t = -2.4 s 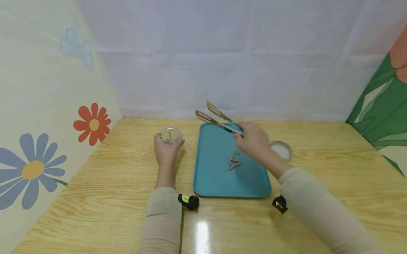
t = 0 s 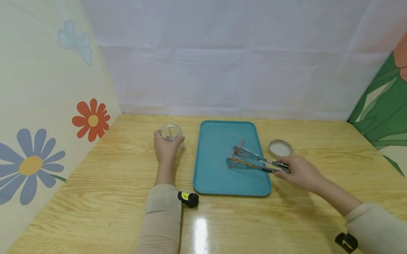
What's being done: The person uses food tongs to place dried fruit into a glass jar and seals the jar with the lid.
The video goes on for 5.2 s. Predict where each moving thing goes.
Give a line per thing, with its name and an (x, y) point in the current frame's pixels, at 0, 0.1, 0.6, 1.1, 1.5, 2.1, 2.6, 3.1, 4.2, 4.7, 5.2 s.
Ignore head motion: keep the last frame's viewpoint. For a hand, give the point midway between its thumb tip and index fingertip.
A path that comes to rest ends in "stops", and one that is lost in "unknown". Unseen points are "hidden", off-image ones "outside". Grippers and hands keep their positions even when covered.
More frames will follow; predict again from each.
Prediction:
metal food tongs: (257, 162) (257, 162) (258, 164) (261, 167) (261, 168) (265, 168) (269, 154) (268, 144) (244, 124) (231, 120) (219, 119)
pink dried fruit strip: (234, 163) (234, 163) (234, 163) (234, 161) (233, 162) (235, 161) (240, 148) (240, 138) (217, 119) (204, 116) (193, 114)
right hand: (268, 168) (268, 168) (269, 175) (272, 176) (272, 178) (275, 177) (280, 164) (278, 155) (255, 136) (241, 132) (227, 130)

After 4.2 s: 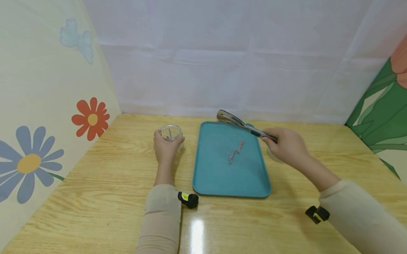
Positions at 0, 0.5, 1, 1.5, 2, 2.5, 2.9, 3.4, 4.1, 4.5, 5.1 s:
metal food tongs: (245, 126) (231, 121) (219, 120) (204, 123) (196, 130) (193, 134) (193, 134) (196, 131) (209, 123) (218, 121) (237, 123)
pink dried fruit strip: (218, 120) (205, 116) (194, 115) (179, 117) (172, 125) (171, 129) hidden hidden hidden hidden hidden
right hand: (255, 138) (241, 133) (227, 131) (211, 133) (200, 139) (197, 141) (198, 141) (201, 141) (215, 133) (226, 132) (243, 138)

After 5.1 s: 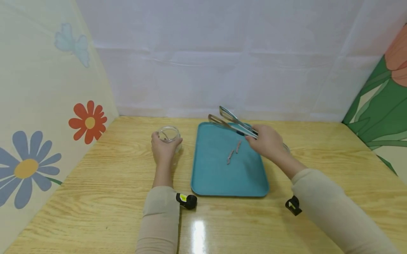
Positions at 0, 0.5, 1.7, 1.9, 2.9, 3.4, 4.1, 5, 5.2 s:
metal food tongs: (234, 123) (245, 131) (253, 146) (253, 147) (253, 149) (253, 149) (256, 144) (250, 123) (246, 119)
pink dried fruit strip: (238, 147) (238, 147) (238, 147) (238, 147) (236, 146) (234, 144) (236, 138) (227, 115) (222, 110)
right hand: (241, 138) (251, 141) (261, 160) (261, 160) (259, 158) (259, 158) (262, 156) (256, 133) (250, 128)

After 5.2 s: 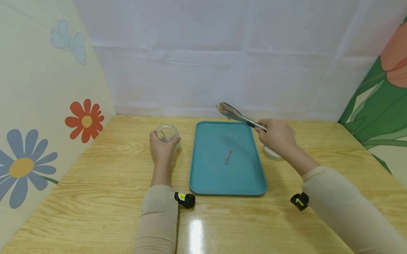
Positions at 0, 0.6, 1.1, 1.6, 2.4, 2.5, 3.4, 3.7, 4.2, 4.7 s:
metal food tongs: (244, 118) (225, 112) (210, 114) (197, 119) (184, 132) (182, 132) (185, 134) (188, 131) (193, 127) (205, 124)
pink dried fruit strip: (221, 109) (202, 104) (187, 104) (175, 107) (163, 120) (162, 120) hidden hidden hidden hidden
right hand: (249, 128) (229, 123) (214, 124) (200, 129) (187, 141) (186, 142) (189, 143) (192, 142) (198, 140) (210, 137)

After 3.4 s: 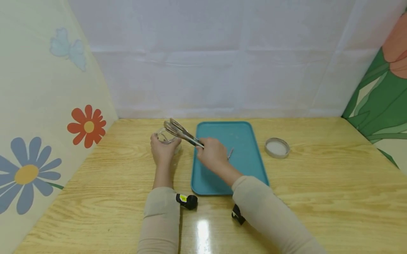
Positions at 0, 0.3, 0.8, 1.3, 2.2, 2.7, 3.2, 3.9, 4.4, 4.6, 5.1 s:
metal food tongs: (186, 135) (189, 132) (193, 128) (205, 124) (232, 124) (244, 132) (248, 145) (248, 156) stops
right hand: (190, 144) (193, 143) (199, 141) (211, 137) (238, 135) (252, 144) (258, 160) (258, 170) stops

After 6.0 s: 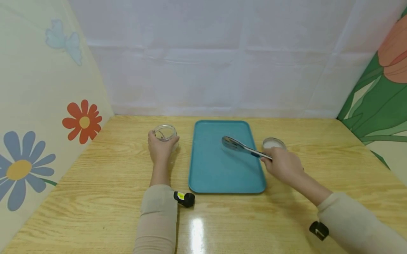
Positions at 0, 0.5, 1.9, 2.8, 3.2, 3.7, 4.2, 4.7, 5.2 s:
metal food tongs: (248, 149) (245, 134) (208, 117) (188, 123) (184, 128) (182, 130) (183, 131) (184, 130) (194, 125)
pink dried fruit strip: (226, 143) (221, 127) (185, 110) (165, 114) (162, 119) (162, 122) hidden hidden hidden
right hand: (254, 159) (250, 145) (214, 126) (192, 133) (187, 137) (185, 139) (187, 140) (189, 139) (199, 137)

